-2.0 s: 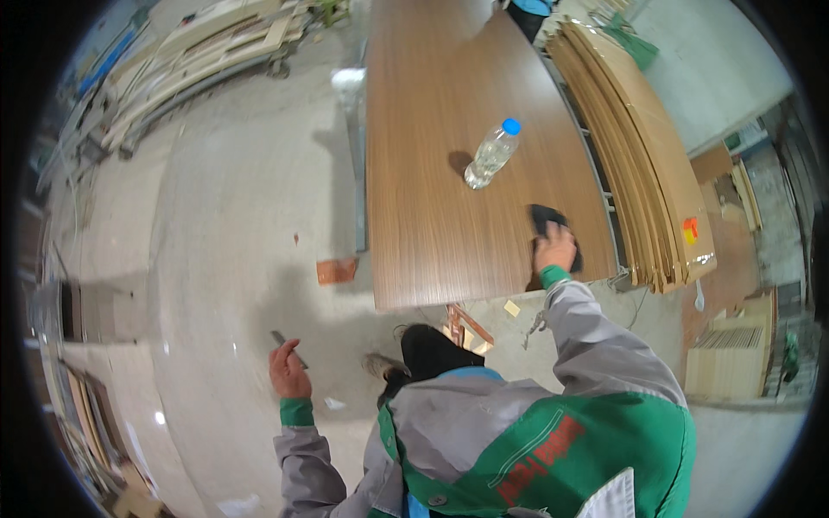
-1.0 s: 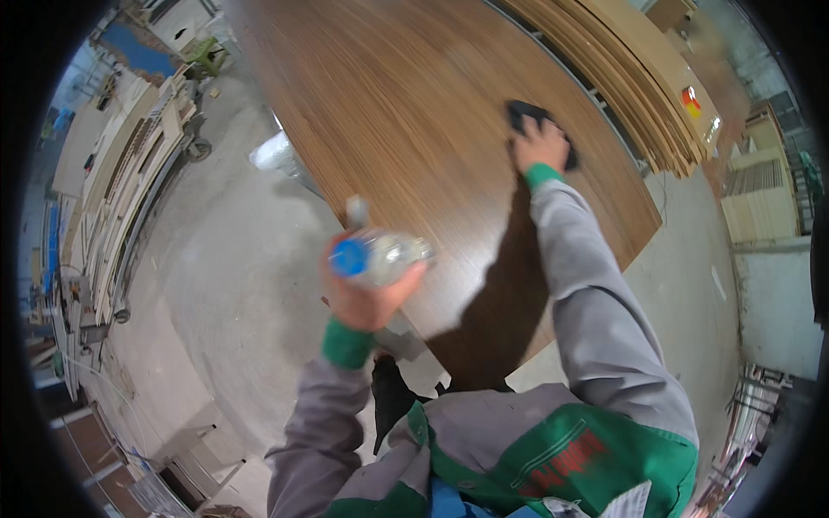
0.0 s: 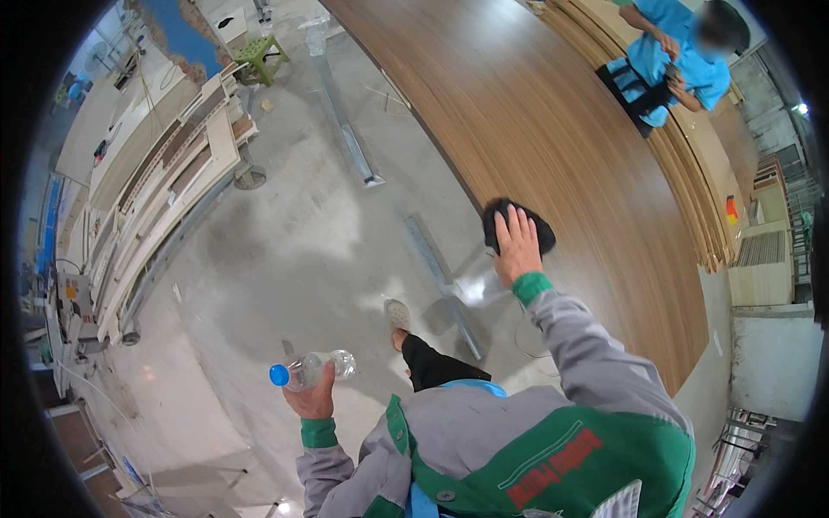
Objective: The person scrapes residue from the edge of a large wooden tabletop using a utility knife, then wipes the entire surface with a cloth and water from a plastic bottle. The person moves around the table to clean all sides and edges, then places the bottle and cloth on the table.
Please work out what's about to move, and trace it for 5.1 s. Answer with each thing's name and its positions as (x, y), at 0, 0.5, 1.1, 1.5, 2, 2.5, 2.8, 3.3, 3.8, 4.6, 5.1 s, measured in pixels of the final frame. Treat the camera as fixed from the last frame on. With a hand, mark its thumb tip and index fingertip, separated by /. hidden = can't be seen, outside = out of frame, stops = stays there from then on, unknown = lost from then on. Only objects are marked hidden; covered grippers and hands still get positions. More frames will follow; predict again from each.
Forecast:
clear plastic bottle with blue cap: (312, 370) (233, 235) (221, 86) (229, 57) (246, 23) (272, 2) outside outside outside outside outside
black cloth: (518, 229) (416, 85) (437, 33) outside outside outside outside outside outside outside outside
small gray utility knife blade: (290, 354) (220, 225) (215, 81) hidden hidden hidden hidden hidden hidden hidden outside
left hand: (331, 366)/(305, 360) (247, 233)/(230, 232) (231, 88)/(221, 88) (238, 59)/(228, 60) (254, 26)/(246, 26) (276, 5)/(274, 4) outside outside outside outside outside
right hand: (499, 251)/(500, 214) (397, 97)/(399, 73) (425, 27)/(442, 23) outside (314, 4)/outside outside outside outside outside outside outside

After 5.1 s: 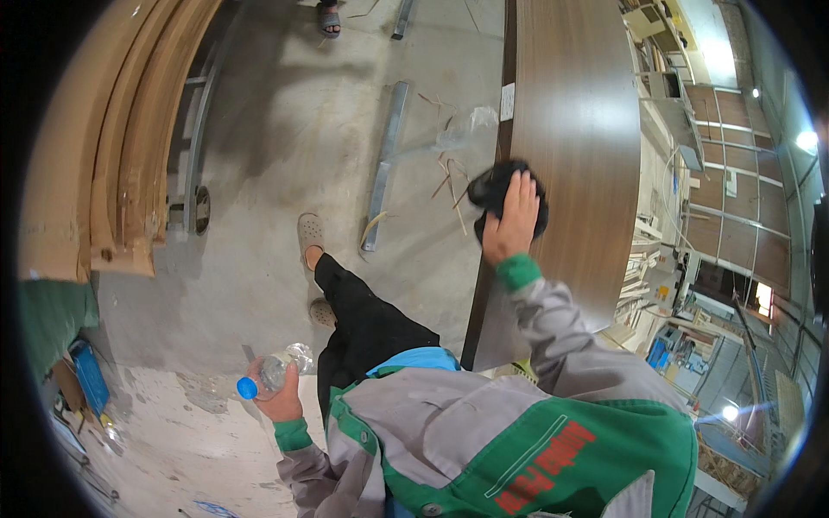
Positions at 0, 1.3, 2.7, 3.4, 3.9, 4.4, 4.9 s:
clear plastic bottle with blue cap: (275, 372) (215, 260) (239, 228) (263, 329) (266, 313) (276, 302) (274, 290)
black cloth: (508, 201) (503, 314) (597, 184) (595, 163) (596, 160) (601, 159) (571, 232)
small gray utility knife blade: (250, 355) (204, 237) hidden (242, 304) (245, 289) (255, 280) (252, 268)
left hand: (291, 366)/(261, 358) (225, 262)/(210, 242) (264, 240)/(231, 203) (280, 333)/(252, 312) (281, 318)/(252, 298) (290, 306)/(262, 287) (286, 294)/(258, 275)
right hand: (494, 204)/(519, 166) (494, 334)/(526, 300) (595, 176)/(598, 181) (591, 164)/(604, 160) (592, 163)/(601, 154) (598, 158)/(606, 155) (569, 219)/(584, 206)

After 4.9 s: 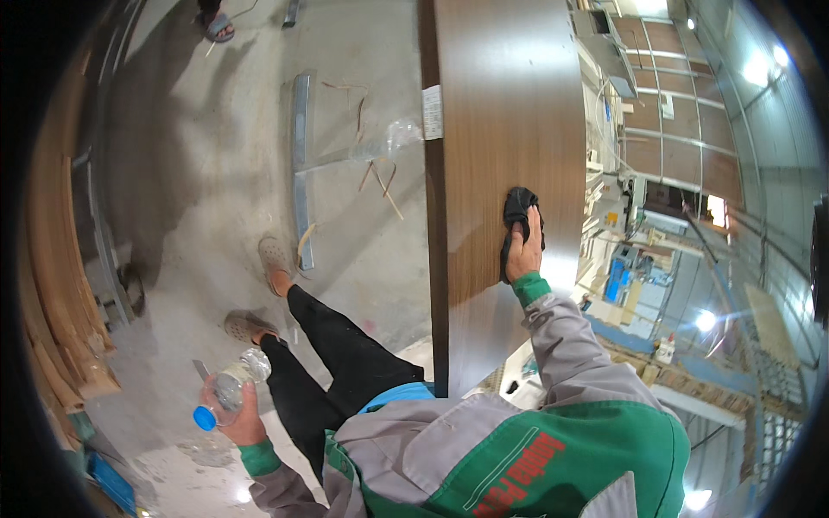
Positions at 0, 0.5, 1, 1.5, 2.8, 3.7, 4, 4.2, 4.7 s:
clear plastic bottle with blue cap: (233, 386) (223, 361) (341, 263) (343, 49) outside hidden hidden hidden hidden
black cloth: (521, 227) (469, 198) (515, 155) (540, 196) (552, 193) (284, 77) hidden hidden hidden
small gray utility knife blade: (203, 373) (178, 323) (194, 187) outside hidden hidden hidden hidden hidden
left hand: (245, 386)/(212, 376) (236, 359)/(193, 335) (310, 278)/(262, 215) (301, 96)/(291, 19) (278, 11)/outside unknown
right hand: (517, 214)/(532, 195) (481, 202)/(498, 172) (522, 151)/(533, 140) (550, 173)/(546, 183) (549, 187)/(555, 203) (274, 58)/(282, 60) unknown

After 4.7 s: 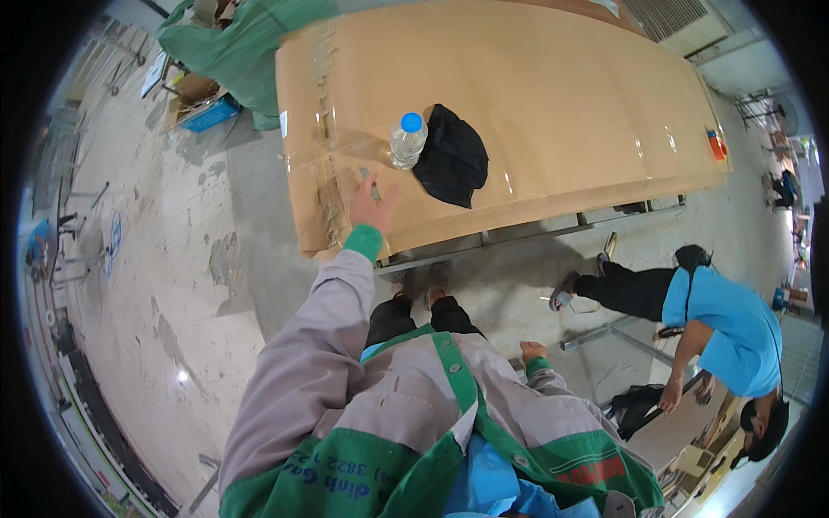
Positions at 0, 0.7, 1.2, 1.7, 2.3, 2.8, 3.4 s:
small gray utility knife blade: (370, 184) (393, 179) (393, 179) hidden hidden hidden hidden
left hand: (397, 189)/(375, 175) (349, 338)/(340, 331) (298, 399)/(303, 398) (216, 341)/(220, 343) (136, 264)/(141, 266) (121, 235)/(125, 239) (110, 154)/(115, 159)
right hand: (518, 338)/(520, 343) (452, 306)/(463, 309) (303, 294)/(316, 290) (249, 241)/(261, 233) (142, 181)/(150, 179) (181, 172)/(189, 172) (126, 116)/(129, 121)

